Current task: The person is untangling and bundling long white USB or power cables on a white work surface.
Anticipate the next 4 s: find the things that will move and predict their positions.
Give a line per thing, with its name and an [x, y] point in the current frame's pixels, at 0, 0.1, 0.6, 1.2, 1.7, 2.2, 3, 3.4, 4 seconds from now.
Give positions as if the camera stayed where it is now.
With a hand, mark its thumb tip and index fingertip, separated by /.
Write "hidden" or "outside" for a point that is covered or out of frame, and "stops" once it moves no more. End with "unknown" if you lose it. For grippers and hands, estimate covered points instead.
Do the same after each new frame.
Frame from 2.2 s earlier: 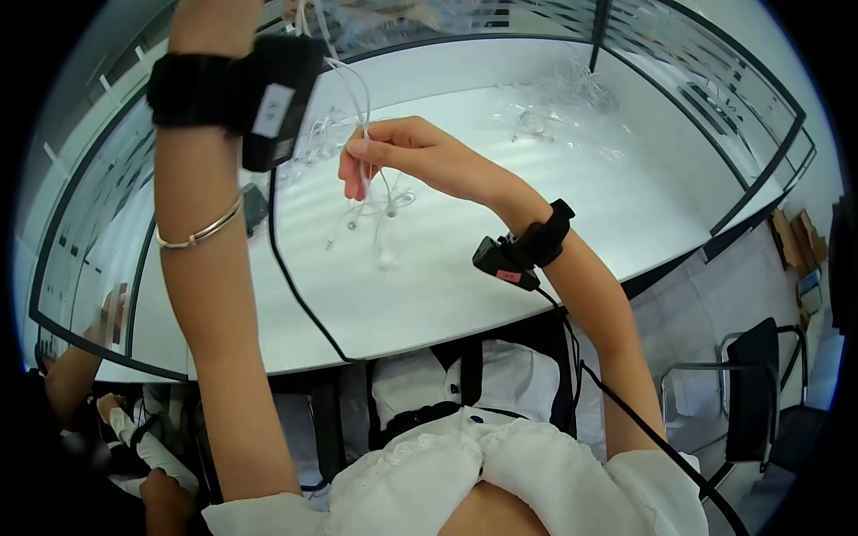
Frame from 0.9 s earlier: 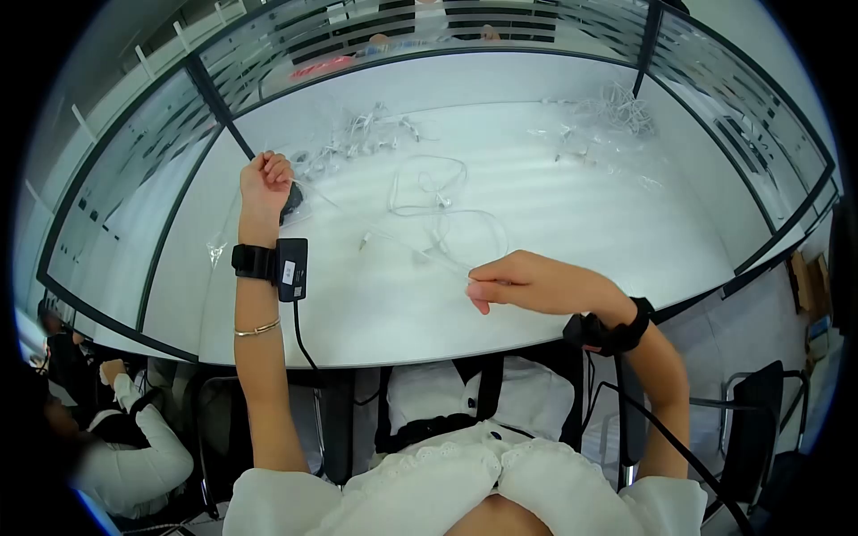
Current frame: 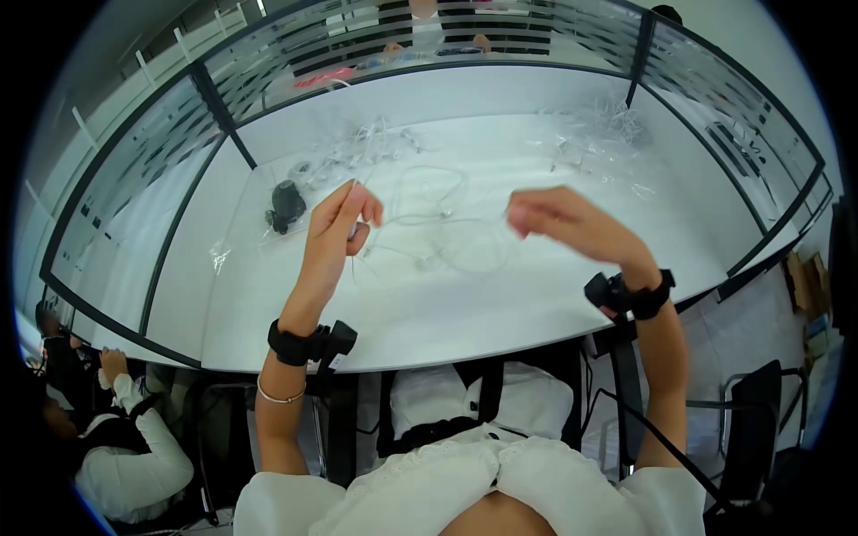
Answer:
white earphone cable: [436, 221] [423, 249] [478, 243] [487, 239] [470, 218] [417, 198] [457, 227] [465, 220] [514, 260]
left hand: [358, 187]/[358, 220] [380, 177]/[382, 212] [452, 254]/[456, 287] [427, 282]/[410, 290] [410, 252]/[395, 251] [357, 190]/[340, 188] [404, 282]/[400, 297] [406, 270]/[408, 233] [426, 301]/[432, 295]
right hand: [516, 214]/[532, 232] [485, 252]/[503, 260] [514, 217]/[525, 227] [552, 218]/[563, 233] [555, 202]/[543, 200] [441, 203]/[466, 249] [528, 171]/[553, 214] [561, 144]/[574, 200] [604, 224]/[618, 257]

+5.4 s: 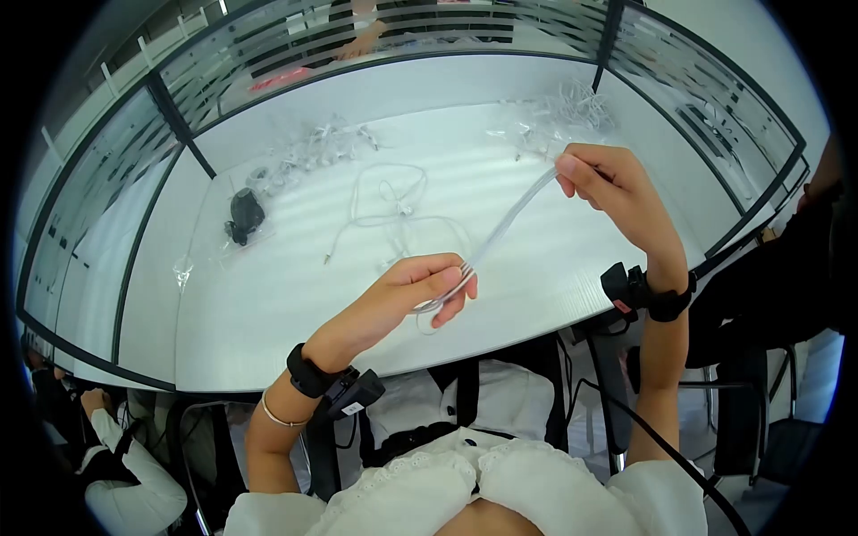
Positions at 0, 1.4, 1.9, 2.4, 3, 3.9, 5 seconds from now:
white earphone cable: [499, 230] [408, 219] [431, 198] [461, 189] [421, 174] [384, 193] [438, 237]
left hand: [462, 264]/[465, 300] [376, 310]/[377, 250] [416, 223]/[426, 267] [419, 238]/[409, 278] [411, 178]/[414, 226] [380, 179]/[391, 222] [444, 238]/[455, 246]
right hand: [564, 160]/[581, 192] [439, 171]/[475, 199] [478, 127]/[503, 168] [508, 127]/[527, 163] [454, 178]/[455, 202] [413, 258]/[418, 243] [453, 186]/[456, 192]

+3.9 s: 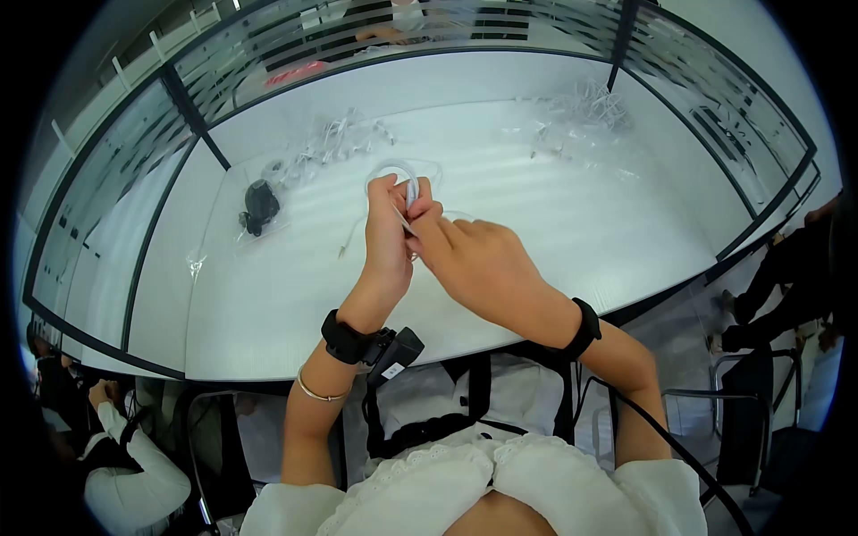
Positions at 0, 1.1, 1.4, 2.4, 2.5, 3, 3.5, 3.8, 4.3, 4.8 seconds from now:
white earphone cable: [402, 185] [456, 229] [473, 232] [396, 183] [399, 181] [402, 183] [412, 191] [416, 201] [422, 213] [427, 192]
left hand: [399, 172]/[409, 214] [462, 231]/[472, 238] [477, 228]/[475, 217] [405, 177]/[425, 177] [408, 180]/[426, 174] [414, 183]/[435, 206] [398, 176]/[426, 208] [397, 176]/[429, 204] [407, 178]/[435, 220] [399, 169]/[427, 197]
right hand: [430, 250]/[435, 235] [472, 180]/[473, 186] [473, 180]/[475, 175] [431, 210]/[416, 182] [432, 199]/[417, 177] [429, 192]/[438, 187] [417, 208]/[424, 193] [431, 210]/[432, 197] [434, 219]/[421, 206] [446, 200]/[448, 181]

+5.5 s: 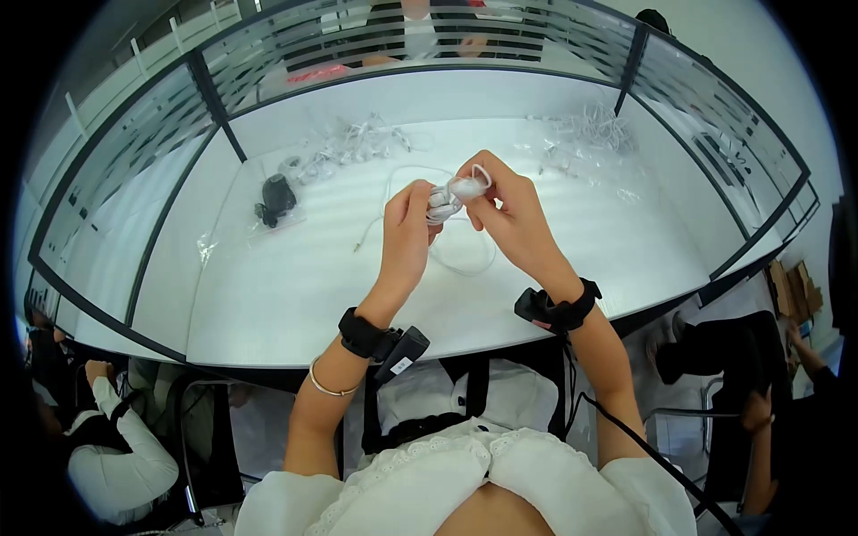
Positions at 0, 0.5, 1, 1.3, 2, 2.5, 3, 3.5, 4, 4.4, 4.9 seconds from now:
white earphone cable: [452, 196] [458, 187] [470, 182] [470, 196] [402, 159] [352, 108] hidden hidden hidden hidden hidden
white earphone cable: [436, 230] [436, 230] [436, 230] [436, 230] [436, 230] [436, 230] [436, 230] [448, 213] [446, 215] [443, 213] [465, 212]
left hand: [424, 177]/[440, 209] [462, 201]/[461, 205] [454, 207]/[461, 225] [449, 221]/[453, 248] [362, 149]/[382, 167] [351, 81]/[358, 90] [323, 163]/[309, 151] [424, 222]/[423, 210] [396, 165]/[398, 167] [398, 174]/[394, 175] [431, 244]/[432, 231]
right hand: [457, 189]/[465, 192] [464, 150]/[470, 164] [493, 123]/[499, 141] [496, 126]/[506, 145] [447, 200]/[431, 190] [444, 184]/[421, 191] [457, 205]/[450, 202] [448, 235]/[446, 221] [521, 129]/[512, 144] [590, 135]/[579, 143] [552, 138]/[545, 144]

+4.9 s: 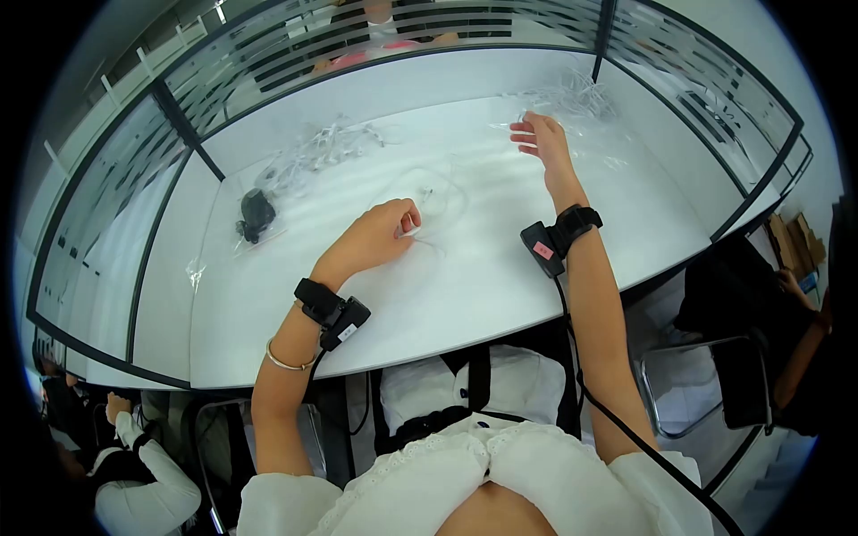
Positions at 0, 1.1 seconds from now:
white earphone cable: [428, 208] [388, 193]
left hand: [411, 239]/[411, 226] [264, 137]/[260, 136]
right hand: [526, 112]/[520, 120] [455, 154]/[453, 172]

